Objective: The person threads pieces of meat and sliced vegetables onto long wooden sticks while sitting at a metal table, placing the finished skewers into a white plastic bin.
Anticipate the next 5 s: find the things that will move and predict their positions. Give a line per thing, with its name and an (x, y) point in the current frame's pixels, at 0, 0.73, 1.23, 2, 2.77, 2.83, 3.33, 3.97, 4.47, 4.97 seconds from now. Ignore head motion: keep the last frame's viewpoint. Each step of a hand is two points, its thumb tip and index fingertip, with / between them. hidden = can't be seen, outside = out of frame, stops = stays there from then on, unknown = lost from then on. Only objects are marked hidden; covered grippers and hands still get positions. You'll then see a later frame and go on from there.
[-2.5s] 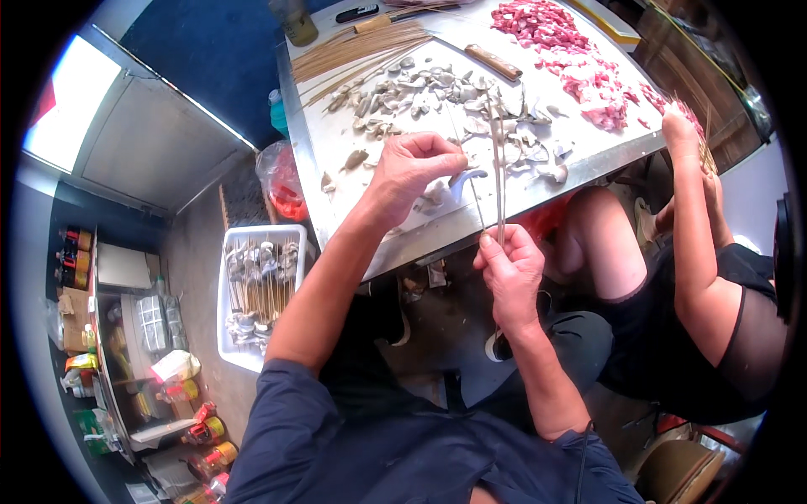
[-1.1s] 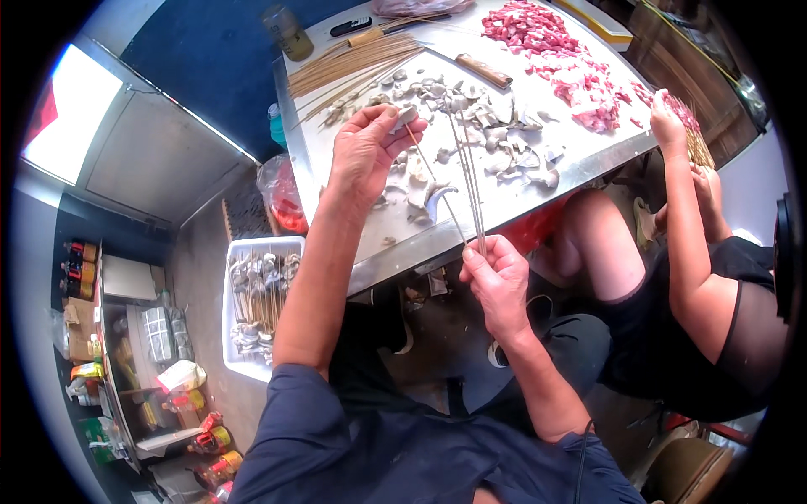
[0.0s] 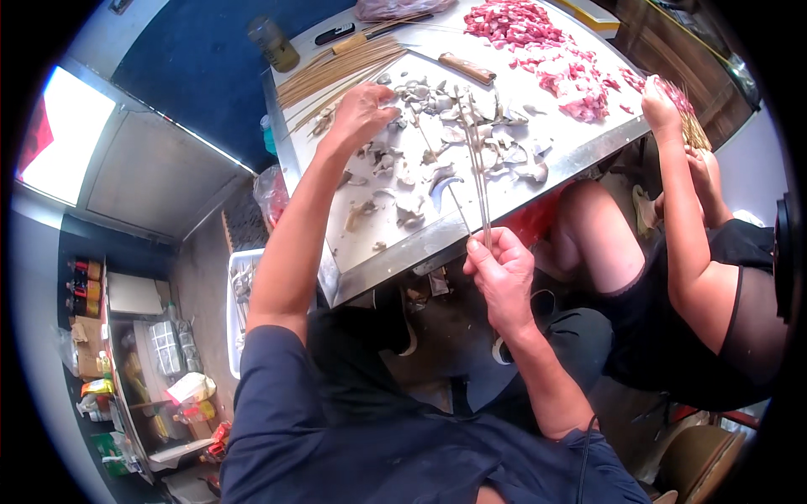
bunch of bare wooden skewers: (479, 174) (464, 181) (460, 185) (493, 169) (539, 164) (534, 163) (474, 175) (470, 175) (507, 166) (525, 164)
wooden skewer with mushroom slices: (444, 180) (433, 189) (424, 189) (457, 179) (505, 165) (500, 165) (441, 186) (437, 187) (473, 171) (491, 165)
curved grey mushroom slice: (443, 185) (430, 196) (424, 198) (453, 183) (499, 161) (495, 163) (440, 190) (438, 192) (474, 178) (495, 179)
grey mushroom slice: (438, 170) (426, 183) (419, 185) hidden hidden hidden hidden hidden hidden hidden
grey mushroom slice: hidden (388, 119) (386, 119) (450, 158) hidden hidden hidden hidden hidden hidden
grey mushroom slice: hidden hidden hidden hidden (482, 133) (471, 134) (404, 121) (401, 122) (459, 150) hidden
left hand: (393, 110)/(392, 99) (378, 113)/(380, 109) (371, 120)/(372, 119) (442, 151)/(441, 153) (474, 154)/(476, 143) (461, 145)/(463, 135) (397, 120)/(393, 109) (394, 122)/(393, 116) (438, 125)/(445, 118) (475, 122)/(472, 117)
right hand: (472, 242)/(474, 245) (464, 249)/(465, 253) (460, 251)/(461, 255) (480, 240)/(480, 244) (517, 221)/(517, 222) (513, 222)/(512, 224) (470, 245)/(472, 248) (469, 247)/(471, 251) (491, 235)/(491, 237) (503, 231)/(502, 233)

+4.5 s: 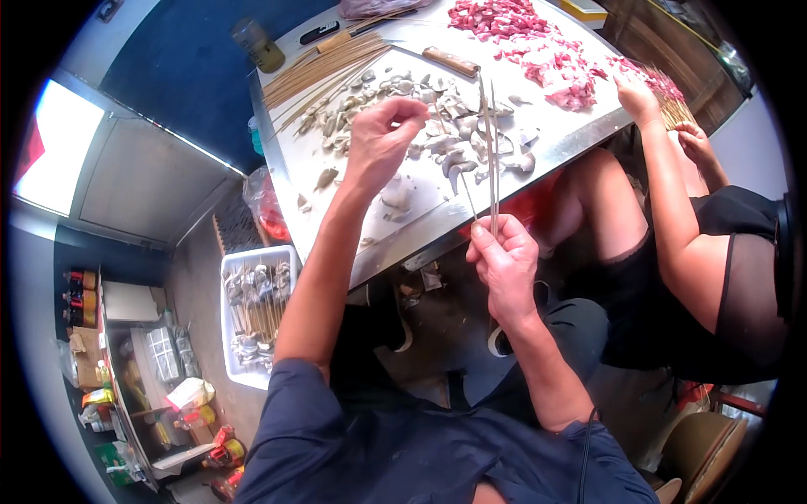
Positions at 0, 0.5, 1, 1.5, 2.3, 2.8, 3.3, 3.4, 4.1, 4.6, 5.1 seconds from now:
bunch of bare wooden skewers: (492, 157) (510, 155) (461, 168) (459, 169) (486, 162) (486, 162) (468, 168) (466, 167) (471, 168) (506, 160) (524, 155)
wooden skewer with mushroom slices: (458, 164) (476, 156) (427, 173) (424, 178) (451, 167) (454, 168) (438, 178) (436, 177) (438, 177) (472, 166) (487, 159)
curved grey mushroom slice: (459, 170) (480, 171) (435, 184) (430, 188) (457, 181) (459, 181) (444, 188) (442, 189) (444, 189) (474, 179) (492, 171)
grey mushroom slice: hidden hidden (394, 117) (384, 118) (443, 150) hidden hidden hidden hidden hidden hidden
grey mushroom slice: hidden hidden hidden hidden hidden hidden (401, 117) (398, 120) (408, 121) (463, 134) hidden
left hand: (421, 119)/(428, 112) (459, 114)/(456, 109) (388, 115)/(392, 109) (369, 113)/(372, 111) (414, 116)/(417, 114) (432, 108)/(428, 103) (388, 123)/(395, 108) (386, 117)/(394, 107) (392, 114)/(395, 117) (451, 125)/(454, 121) (459, 123)/(463, 117)
right hand: (478, 227)/(478, 230) (490, 223)/(490, 225) (458, 238)/(458, 239) (456, 242)/(458, 245) (473, 232)/(473, 234) (475, 232)/(475, 235) (464, 236)/(463, 237) (461, 237)/(461, 239) (463, 236)/(463, 237) (484, 226)/(482, 228) (499, 223)/(497, 225)

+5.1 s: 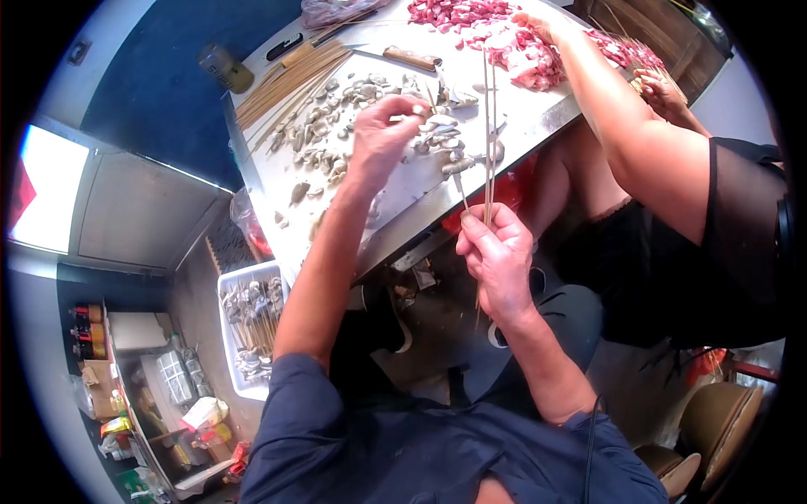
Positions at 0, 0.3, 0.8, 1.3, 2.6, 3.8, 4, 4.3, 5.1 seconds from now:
bunch of bare wooden skewers: (489, 145) (450, 161) (431, 165) (430, 167) (480, 165) (464, 169) (460, 168) (464, 167) (471, 165)
wooden skewer with mushroom slices: (451, 154) (415, 176) (399, 186) (400, 188) (441, 199) (431, 208) (429, 208) (432, 207) (435, 206)
curved grey mushroom slice: (458, 165) (424, 189) (411, 199) (410, 202) (442, 221) (437, 228) (435, 228) (437, 227) (442, 227)
grey mushroom slice: (420, 111) (355, 117) (353, 136) (352, 136) (436, 172) hidden hidden hidden hidden
left hand: (423, 120)/(427, 113) (347, 120)/(356, 106) (342, 123)/(345, 112) (344, 124)/(344, 113) (427, 167)/(429, 153) (394, 132)/(395, 130) (392, 143)/(399, 132) (398, 147)/(405, 135) (374, 126)/(384, 120)
right hand: (471, 217)/(469, 220) (447, 232)/(446, 233) (435, 239)/(434, 240) (435, 241)/(435, 242) (457, 223)/(455, 225) (448, 228)/(446, 231) (446, 229)/(442, 233) (447, 229)/(446, 233) (452, 229)/(450, 234)

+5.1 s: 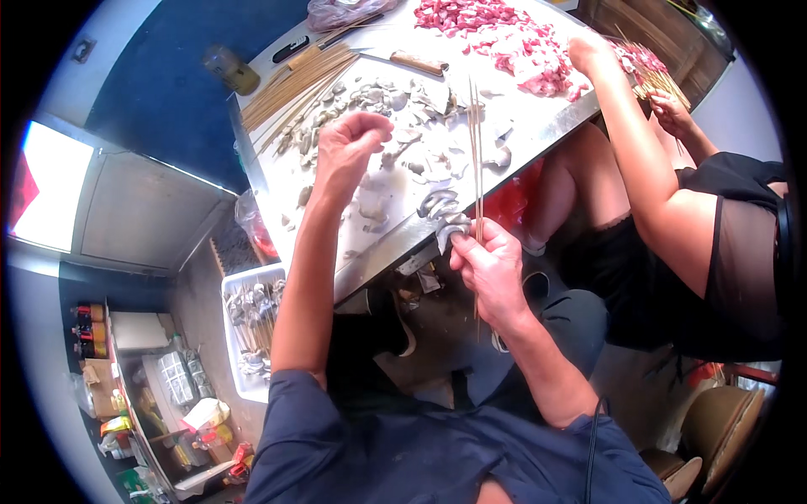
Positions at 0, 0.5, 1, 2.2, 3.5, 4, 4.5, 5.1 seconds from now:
bunch of bare wooden skewers: (478, 170) (477, 169) (473, 172) (485, 177) (521, 167) (488, 172) (473, 177) (483, 177)
wooden skewer with mushroom slices: (443, 210) (441, 208) (438, 210) (448, 207) (478, 185) (450, 201) (438, 201) (446, 200)
curved grey mushroom slice: (449, 232) (448, 231) (445, 235) (453, 233) (474, 222) (454, 234) (444, 237) (452, 234)
grey mushroom slice: hidden hidden (399, 130) (441, 178) hidden hidden hidden hidden
grey mushroom slice: hidden hidden hidden hidden hidden (411, 130) (423, 152) (438, 154)
left hand: (381, 130)/(391, 124) (399, 100)/(393, 90) (388, 130)/(393, 118) (438, 171)/(428, 166) (497, 127)/(494, 121) (412, 134)/(410, 125) (419, 154)/(422, 144) (423, 159)/(431, 149)
right hand: (459, 233)/(457, 239) (458, 233)/(456, 237) (456, 237)/(454, 241) (464, 233)/(464, 236) (488, 224)/(487, 228) (466, 234)/(466, 237) (455, 237)/(455, 239) (462, 236)/(463, 238)

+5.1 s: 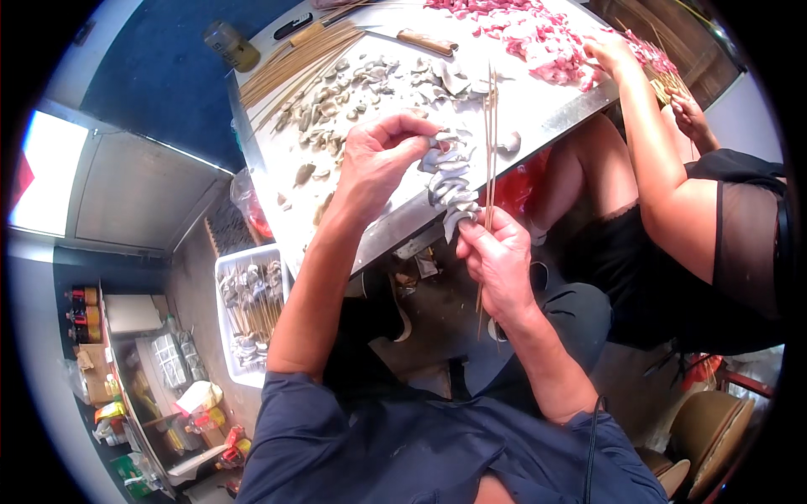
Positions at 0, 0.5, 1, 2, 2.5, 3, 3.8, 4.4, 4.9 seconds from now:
bunch of bare wooden skewers: (490, 161) (493, 191) (492, 159) (437, 142) (433, 157) (447, 155) (407, 177) (410, 170) (422, 166)
wooden skewer with mushroom slices: (451, 183) (457, 195) (456, 184) (394, 162) (318, 142) (301, 148) (312, 147) (310, 144) (334, 144)
single wooden skewer: hidden hidden hidden hidden (421, 182) (434, 165) (389, 198) (393, 200) (395, 195)
left hand: (429, 139)/(438, 130) (453, 167)/(451, 149) (444, 165)/(442, 149) (386, 158)/(391, 138) (312, 141)/(310, 122) (294, 146)/(287, 132) (301, 138)/(299, 128) (298, 139)/(299, 126) (327, 143)/(325, 124)
right hand: (466, 222)/(467, 223) (470, 221)/(470, 222) (471, 215)/(466, 222) (447, 216)/(437, 223) (452, 218)/(445, 223) (461, 218)/(458, 215) (430, 245)/(433, 249) (435, 242)/(436, 247) (438, 242)/(440, 246)

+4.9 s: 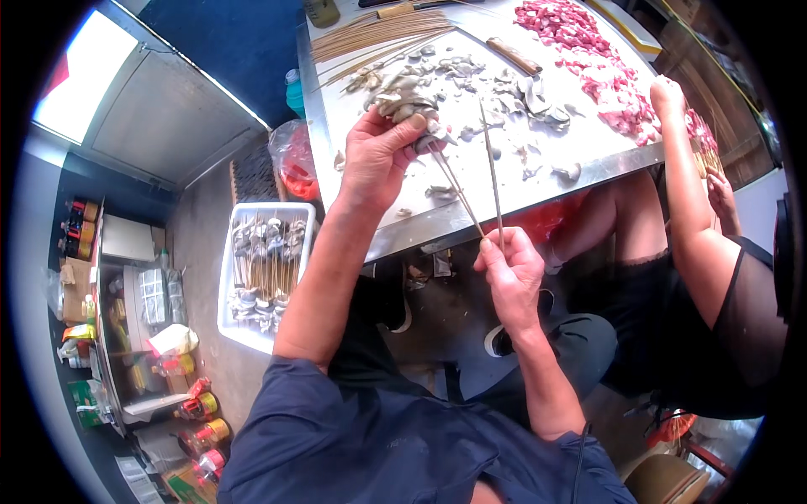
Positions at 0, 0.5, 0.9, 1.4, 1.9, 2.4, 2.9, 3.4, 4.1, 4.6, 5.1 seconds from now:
bunch of bare wooden skewers: (492, 168) (506, 170) (519, 164) (495, 170) (496, 172) (508, 177) (512, 182) (509, 181) (513, 184) (513, 166) (525, 166)
wooden skewer with mushroom slices: (419, 120) (441, 135) (446, 130) (425, 141) (435, 156) (451, 164) (461, 173) (460, 177) (482, 215) (472, 192) (482, 201)
single wooden skewer: (459, 186) (469, 196) (476, 188) (463, 199) (464, 209) (472, 211) (480, 218) (480, 218) (489, 250) (496, 275) (493, 285)
left hand: (413, 117)/(413, 98) (441, 133)/(442, 116) (402, 101)/(409, 93) (396, 111)/(394, 100) (412, 121)/(411, 113) (435, 131)/(433, 122) (451, 141)/(450, 134) (445, 133)/(449, 131) (484, 176)/(482, 171) (469, 155)/(471, 155) (481, 165)/(483, 164)
right hand: (487, 242)/(488, 247) (486, 240)/(486, 244) (494, 236)/(495, 240) (485, 239)/(485, 244) (479, 242)/(482, 246) (485, 243)/(485, 248) (487, 243)/(487, 248) (486, 238)/(486, 237) (482, 239)/(477, 247) (491, 229)/(481, 228) (493, 226)/(482, 229)

